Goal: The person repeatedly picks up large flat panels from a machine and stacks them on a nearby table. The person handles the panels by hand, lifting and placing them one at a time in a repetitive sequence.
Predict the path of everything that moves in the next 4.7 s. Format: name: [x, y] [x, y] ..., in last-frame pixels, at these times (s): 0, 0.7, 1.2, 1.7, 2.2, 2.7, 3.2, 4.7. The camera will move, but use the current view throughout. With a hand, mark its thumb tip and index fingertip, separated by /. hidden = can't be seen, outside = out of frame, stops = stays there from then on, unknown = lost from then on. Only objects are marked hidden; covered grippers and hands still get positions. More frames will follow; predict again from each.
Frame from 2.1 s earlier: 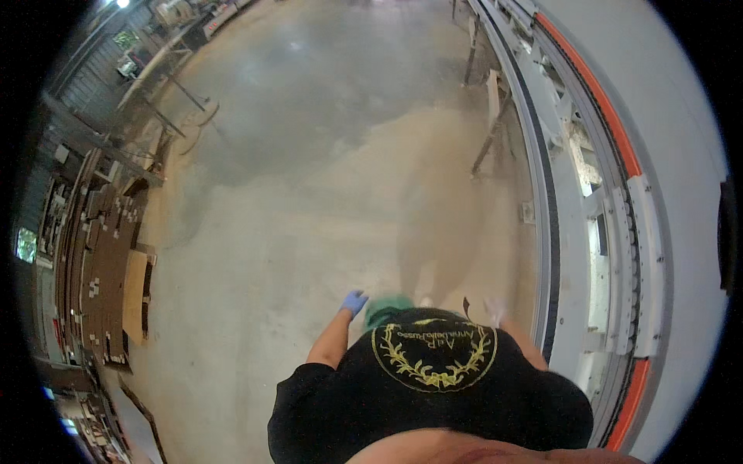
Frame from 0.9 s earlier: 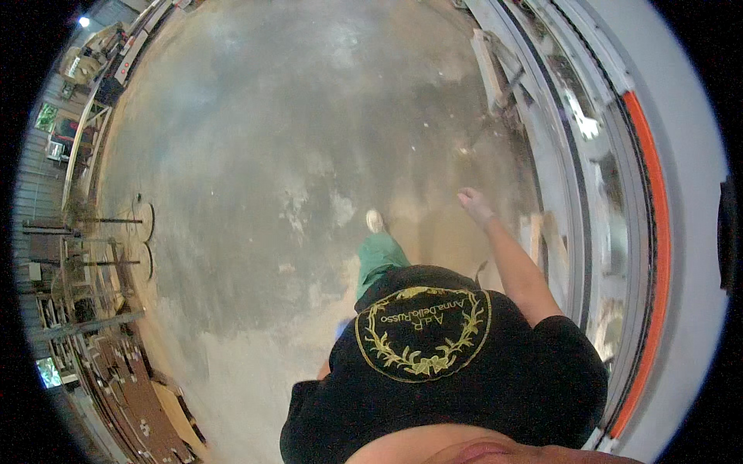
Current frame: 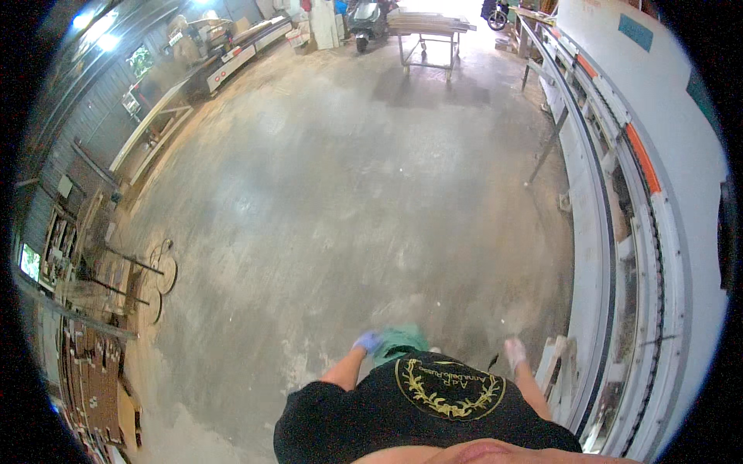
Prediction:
left hand: [389, 337]/[384, 334] [438, 164]/[432, 164] [470, 166]/[464, 173] [488, 90]/[484, 93] [494, 63]/[492, 66] [475, 24]/[474, 26] [455, 25]/[453, 25] [446, 12]/[445, 14]
right hand: [512, 352]/[514, 351] [536, 262]/[533, 269] [544, 147]/[544, 150] [553, 126]/[552, 130] [541, 78]/[541, 80] [533, 61]/[533, 63] [530, 45]/[530, 49] [442, 5]/[440, 9]

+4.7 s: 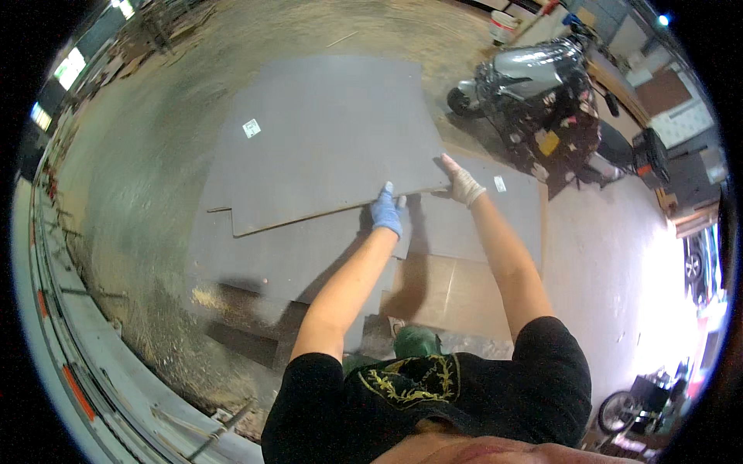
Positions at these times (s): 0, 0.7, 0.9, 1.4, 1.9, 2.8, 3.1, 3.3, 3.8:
gray laminated panel: [331, 145] [348, 180] [353, 236] [345, 330] outside hidden hidden hidden hidden
left hand: [388, 182]/[385, 183] [367, 250]/[370, 243] [326, 323]/[326, 312] [296, 371]/[283, 363] outside outside outside outside outside
right hand: [446, 162]/[439, 164] [413, 238]/[398, 237] [377, 327]/[366, 328] [451, 252]/[460, 233] [454, 350]/[449, 346] outside outside outside [409, 416]/[407, 401]

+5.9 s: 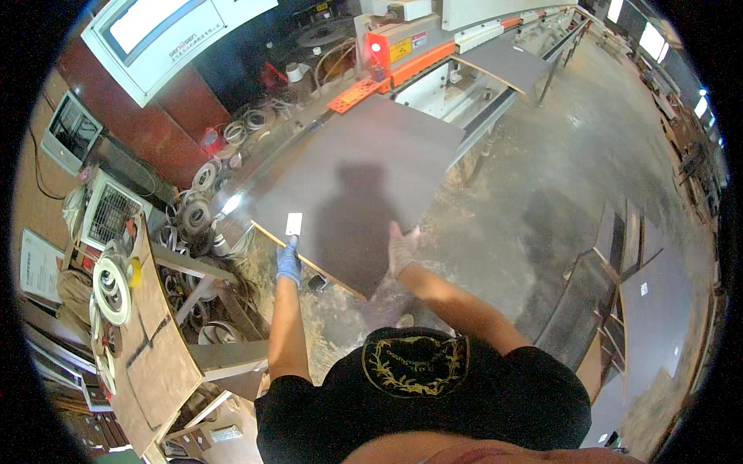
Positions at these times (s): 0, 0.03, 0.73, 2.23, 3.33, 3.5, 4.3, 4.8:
gray laminated panel: [354, 191] [352, 186] [365, 137] [443, 70] stops
gray laminated panel: [654, 319] [654, 319] [654, 319] [600, 362] [296, 232] [307, 220] [495, 67] [495, 67]
left hand: [296, 238]/[299, 236] [297, 239]/[298, 238] [312, 191]/[326, 190] [560, 340]/[556, 332] [265, 260]/[263, 255] [270, 252]/[275, 248] [367, 238]/[353, 228] [486, 303]/[483, 281]
right hand: [393, 224]/[414, 222] [384, 224]/[410, 221] [374, 188]/[401, 178] [580, 416]/[576, 408] [356, 256]/[373, 258] [363, 250]/[385, 252] [569, 335]/[560, 333] [612, 328]/[604, 329]

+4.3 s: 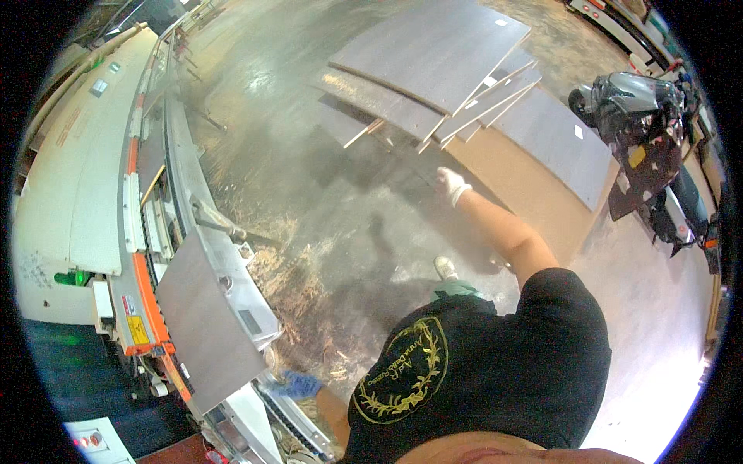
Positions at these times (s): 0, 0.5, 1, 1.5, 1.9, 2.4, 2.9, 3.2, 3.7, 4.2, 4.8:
small gray laminated panel: [557, 142] [557, 142] [554, 132] [552, 134] [541, 182] [506, 221] [298, 423] [271, 456] [240, 451] [214, 391] [156, 178]
large gray laminated panel: [432, 52] [432, 52] [432, 52] [432, 52] [432, 52] [432, 52] [432, 52] [432, 52] [432, 52] [432, 52] [460, 55]
left hand: [273, 375]/[265, 383] [362, 268]/[338, 267] [379, 267]/[365, 262] [391, 247]/[377, 239] [471, 259]/[463, 254] [467, 284]/[461, 288] [322, 450]/[322, 453] outside [288, 457]/[285, 443] [250, 420]/[249, 406] [324, 370]/[312, 371]
right hand: [429, 168]/[426, 174] [441, 105]/[440, 114] [571, 193]/[571, 186] [581, 210]/[581, 199] [522, 264]/[527, 256] [559, 262]/[552, 266] [377, 353]/[384, 346] [320, 412]/[320, 398] [276, 459]/[258, 449] [356, 332]/[354, 313] [481, 115]/[478, 118]

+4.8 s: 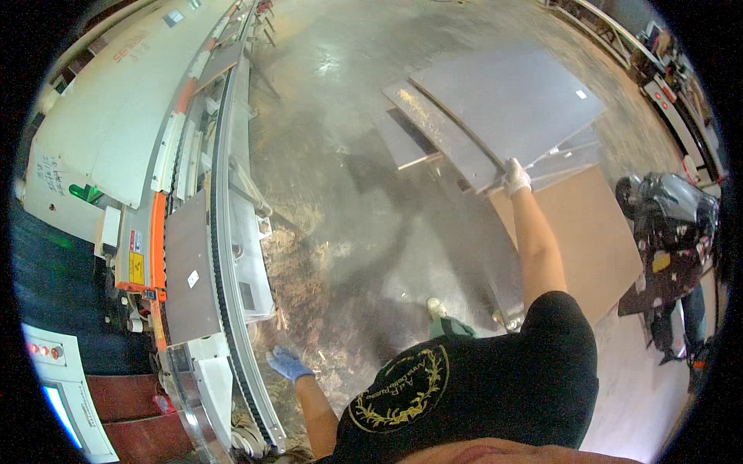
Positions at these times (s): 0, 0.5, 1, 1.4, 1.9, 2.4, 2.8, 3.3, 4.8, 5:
large gray laminated panel: [505, 102] [465, 146] [381, 213] [281, 311] [236, 364] [224, 329] [256, 305] [221, 129] stops
large gray laminated panel: hidden [443, 100] [443, 100] [443, 100] [443, 100] [443, 100] [443, 100] [493, 128] [316, 380] [292, 389]
left hand: [288, 356]/[276, 354] [408, 242]/[412, 240] [278, 325]/[288, 327] [219, 420]/[225, 413] [221, 426]/[227, 417] [195, 404]/[202, 391] [200, 405]/[204, 403] [304, 379]/[291, 375] [266, 463]/[265, 455] [262, 454]/[261, 446]
right hand: [509, 159]/[505, 162] [425, 245]/[425, 248] [538, 176]/[536, 183] [446, 199]/[437, 207] [372, 318]/[374, 310] [334, 302]/[337, 306] [401, 270]/[399, 271] [497, 179]/[494, 185] [431, 298]/[427, 299] [393, 344]/[384, 343]

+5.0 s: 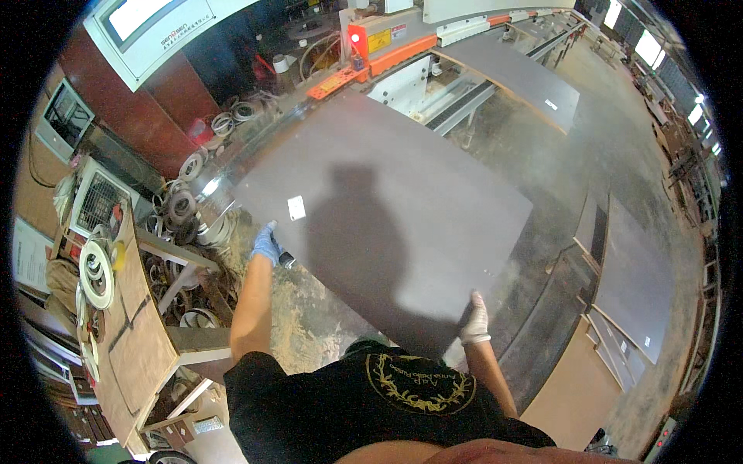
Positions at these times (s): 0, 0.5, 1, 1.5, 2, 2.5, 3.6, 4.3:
large gray laminated panel: [383, 220] [368, 194] [387, 172] [476, 97] stops
large gray laminated panel with sawdust: [634, 276] [634, 276] [634, 276] [620, 295] [616, 321] [566, 326] [338, 295] [353, 271]
left hand: [274, 222]/[279, 219] [280, 199]/[294, 199] [295, 186]/[306, 185] [435, 270]/[438, 260] [539, 314]/[532, 329] [436, 331]/[431, 327] [237, 284]/[239, 278] [246, 265]/[265, 258]
right hand: [477, 291]/[466, 284] [443, 263]/[439, 262] [471, 251]/[464, 252] [577, 322]/[570, 320] [548, 353]/[545, 351] [612, 376]/[617, 382] [471, 353]/[463, 346] [449, 327]/[443, 329]

